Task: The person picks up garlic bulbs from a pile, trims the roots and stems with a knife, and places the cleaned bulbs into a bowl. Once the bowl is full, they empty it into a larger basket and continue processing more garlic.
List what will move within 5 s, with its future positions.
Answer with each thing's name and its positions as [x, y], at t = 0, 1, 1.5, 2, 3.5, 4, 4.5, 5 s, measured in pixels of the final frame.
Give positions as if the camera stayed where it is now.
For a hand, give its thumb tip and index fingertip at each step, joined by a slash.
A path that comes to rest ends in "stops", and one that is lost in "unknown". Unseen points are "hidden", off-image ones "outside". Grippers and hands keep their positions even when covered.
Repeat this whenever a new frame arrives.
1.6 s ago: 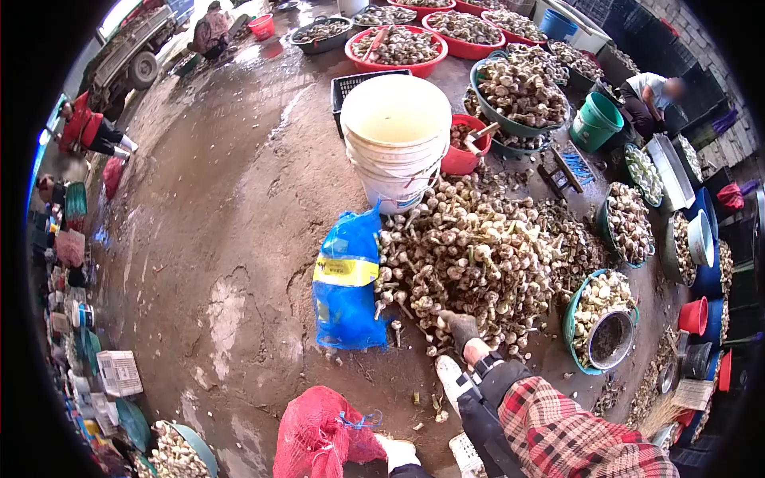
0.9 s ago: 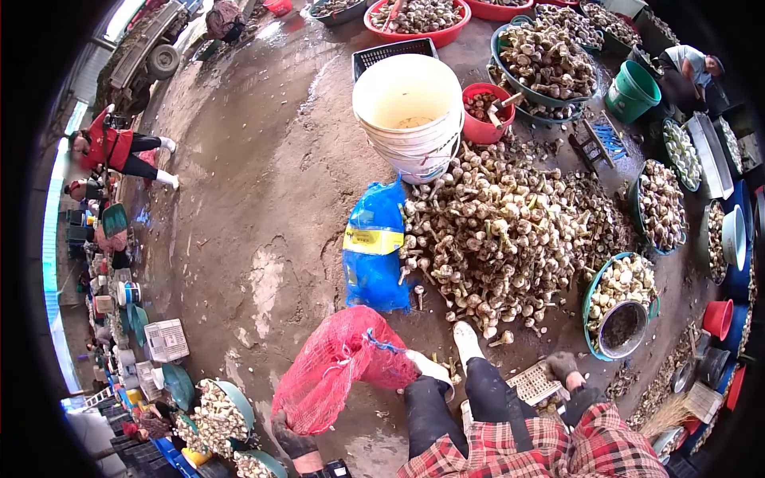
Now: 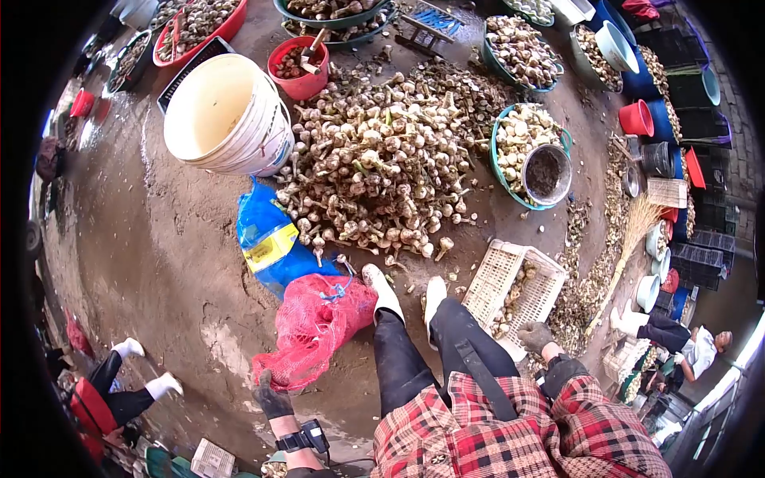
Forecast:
red mesh sack: [317, 325] [318, 312] [336, 309] stops
white plastic crate: [512, 294] [525, 289] [536, 269] [532, 260] [506, 295] stops
left hand: [267, 372]/[262, 362] [301, 324]/[296, 317] [387, 264]/[368, 271] [442, 162]/[429, 166] [504, 7]/[501, 12] [516, 65]/[512, 73] [513, 66]/[514, 72] [500, 51]/[502, 53]
right hand: [518, 332]/[517, 332] [537, 314]/[532, 313] [588, 232]/[584, 232] [590, 214]/[585, 215] outside outside outside outside

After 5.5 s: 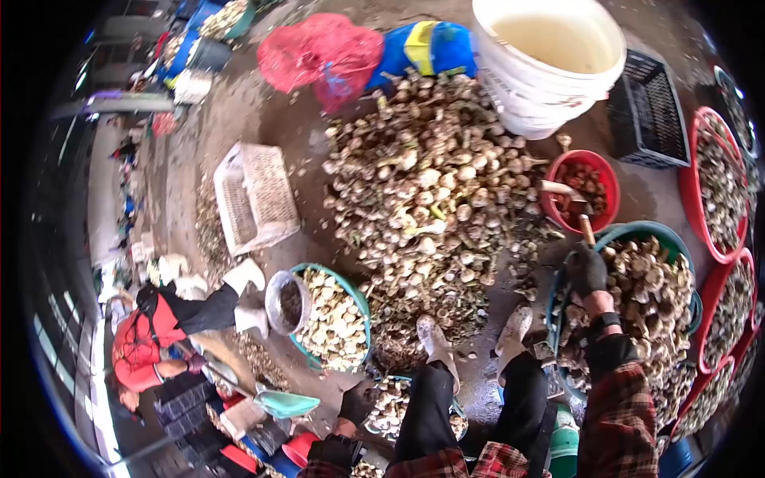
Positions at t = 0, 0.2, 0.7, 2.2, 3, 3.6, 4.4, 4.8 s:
white plastic crate: [256, 198] [256, 198] [256, 198] [249, 205] [266, 207] [293, 206] [295, 212] [313, 243]
cleaver knife with wooden handle: [585, 222] [563, 219] hidden [361, 168] [366, 166] [376, 164] stops
left hand: [376, 391]/[373, 386] [374, 385]/[370, 381] [336, 350]/[337, 350] [272, 240]/[262, 236] [283, 224]/[276, 224] [323, 251]/[316, 248] [327, 251]/[315, 244] [311, 299]/[307, 301]
right hand: [574, 257]/[574, 251] [569, 237]/[573, 221] [568, 221]/[575, 216] [379, 188]/[383, 175] [388, 183]/[391, 172] [392, 186]/[395, 178] stops

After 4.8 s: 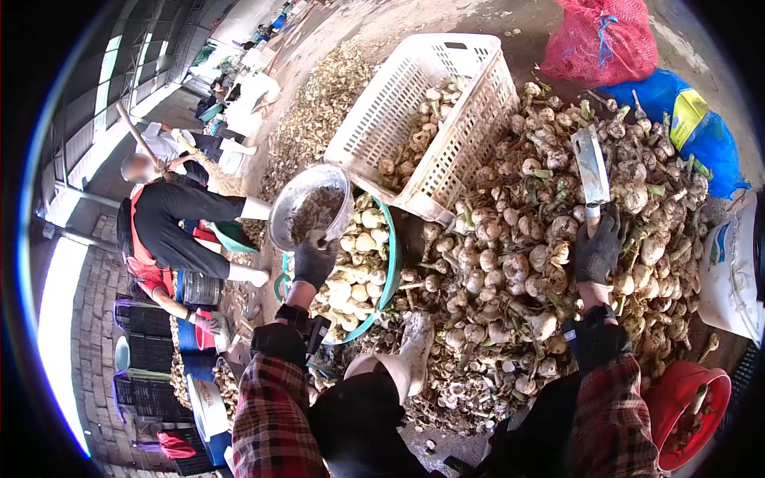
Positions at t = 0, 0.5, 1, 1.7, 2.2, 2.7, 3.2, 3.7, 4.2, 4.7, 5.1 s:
cleaver knife with wooden handle: [591, 171] [594, 171] [602, 303] [578, 400] [580, 389] [598, 410] [581, 437] [550, 373] [538, 363] [553, 372] [529, 370]
round metal bowl: [311, 209] [308, 200] [415, 339] [431, 398] [431, 398] [431, 398] [431, 398] [411, 403] [434, 407] [455, 433] [453, 439]
left hand: [337, 239]/[329, 235] [295, 235]/[298, 237] [339, 329]/[339, 319] [448, 451]/[459, 450] [493, 461]/[498, 453] [479, 451]/[484, 447] [475, 457]/[481, 452] [460, 455]/[461, 447] [479, 441]/[474, 413] [452, 471]/[467, 467] [467, 366]/[460, 356]
right hand: [588, 224]/[604, 216] [583, 219]/[603, 215] [580, 318]/[584, 307] [542, 415]/[550, 413] [549, 413]/[558, 413] [558, 425]/[561, 422] [541, 451]/[549, 448] [528, 407]/[542, 403] [517, 395]/[531, 389] [530, 398]/[535, 396] [517, 401]/[527, 399]

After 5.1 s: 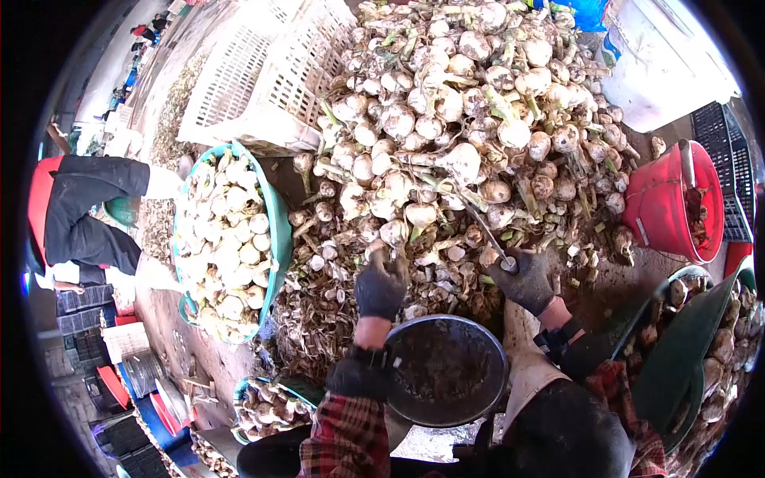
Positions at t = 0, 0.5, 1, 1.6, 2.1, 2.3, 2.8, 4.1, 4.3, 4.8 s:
cleaver knife with wooden handle: [480, 225] [455, 250] [415, 292] [440, 310] [481, 236] [471, 241] [477, 268] [493, 251] [479, 246] [476, 262]
garlic bulb with stem: [378, 251] [396, 237] [421, 261] [438, 282] [389, 251] [414, 264] [474, 326] stops
garlic bulb with stem: hidden hidden [380, 248] [380, 248] [380, 248] [380, 248] [380, 248] [443, 284] [399, 252] [454, 338]
left hand: [403, 264]/[390, 259] [408, 241]/[385, 229] [430, 297]/[419, 266] [450, 305]/[441, 273] [407, 263]/[387, 240] [417, 270]/[412, 243] [399, 278]/[378, 270] [465, 307]/[443, 263] [406, 266]/[393, 241] [437, 323]/[452, 279]
right hand: [492, 269]/[502, 264] [475, 283]/[483, 271] [457, 294]/[475, 286] [472, 304]/[482, 285] [494, 268]/[502, 268] [478, 271]/[485, 269] [486, 291]/[493, 287] [511, 272]/[520, 268] [494, 278]/[499, 277] [490, 294]/[495, 289]

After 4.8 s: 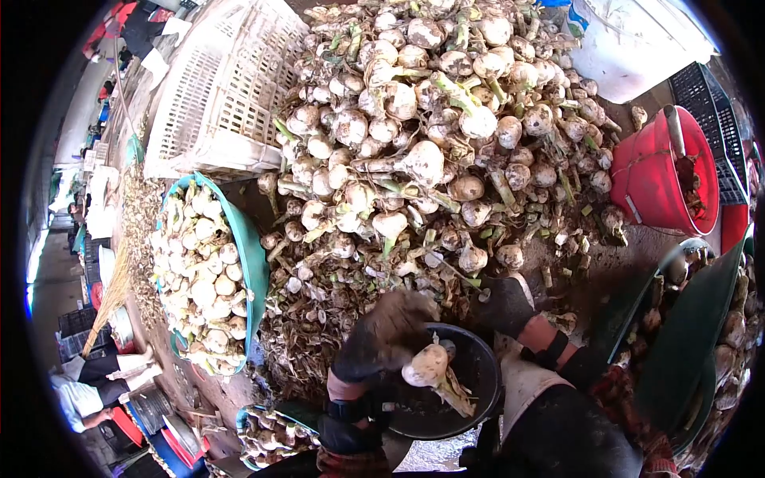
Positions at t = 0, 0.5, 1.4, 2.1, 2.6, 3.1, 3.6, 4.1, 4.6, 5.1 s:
cleaver knife with wooden handle: [454, 268] [441, 264] [472, 255] [474, 251] [418, 320] [459, 281] [451, 279] [415, 310] [469, 260] [468, 249]
garlic bulb with stem: [427, 366] [464, 344] stops
garlic bulb with green stem: [390, 225] [389, 238] [406, 288] [408, 288] [415, 294] [438, 357] [439, 342] [439, 342] [439, 342] hidden
garlic bulb with stem: hidden hidden [345, 245] [345, 245] [345, 245] [345, 245] [342, 246] [412, 279] [421, 298] [410, 279]
left hand: [408, 351]/[423, 295] [416, 251]/[377, 228] [436, 312]/[406, 261] [412, 300]/[408, 267] [428, 327]/[417, 296] [436, 367]/[432, 321] [358, 255]/[331, 235] [427, 316]/[409, 280] [443, 321]/[408, 268] [414, 287]/[414, 260]
right hand: [472, 301]/[479, 294] [468, 286]/[477, 277] [498, 282]/[504, 276] [482, 291]/[488, 288] [461, 319]/[473, 301] [489, 298]/[496, 286] [477, 300]/[483, 288] [458, 315]/[469, 293] [494, 284]/[502, 271] [471, 282]/[479, 281]

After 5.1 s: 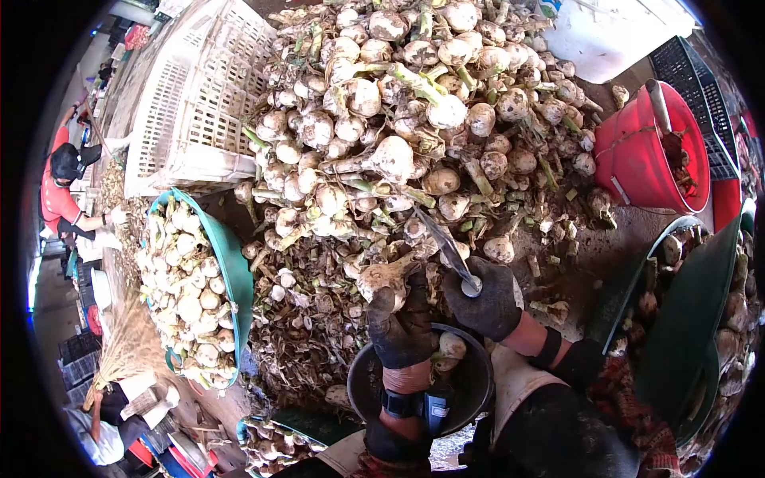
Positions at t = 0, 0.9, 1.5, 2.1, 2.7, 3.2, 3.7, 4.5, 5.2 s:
cleaver knife with wooden handle: [443, 245] [426, 288] [421, 277] [401, 312] [441, 249] [436, 278] [439, 262] [400, 320] [456, 249]
garlic bulb with stem: [380, 283] [423, 355] [423, 355] [423, 355] [423, 355] [423, 355] [423, 355] [423, 355] hidden
garlic bulb with stem: hidden hidden [348, 253] [393, 280] [349, 283] [422, 380] [418, 368] [418, 368] hidden
garlic bulb with stem: hidden hidden hidden hidden hidden [381, 264] [371, 254] [391, 287] [408, 343]
left hand: [385, 290]/[387, 262] [360, 292]/[347, 278] [351, 275]/[338, 254] [409, 321]/[394, 289] [378, 291]/[350, 265] [393, 354]/[418, 320] [372, 263]/[362, 261] [399, 317]/[383, 278] [423, 357]/[405, 302]
right hand: [448, 280]/[458, 278] [452, 311]/[457, 300] [450, 303]/[456, 286] [445, 315]/[456, 291] [467, 286]/[474, 285] [458, 303]/[460, 288] [459, 293]/[467, 290] [447, 320]/[457, 294] [478, 276]/[485, 265]

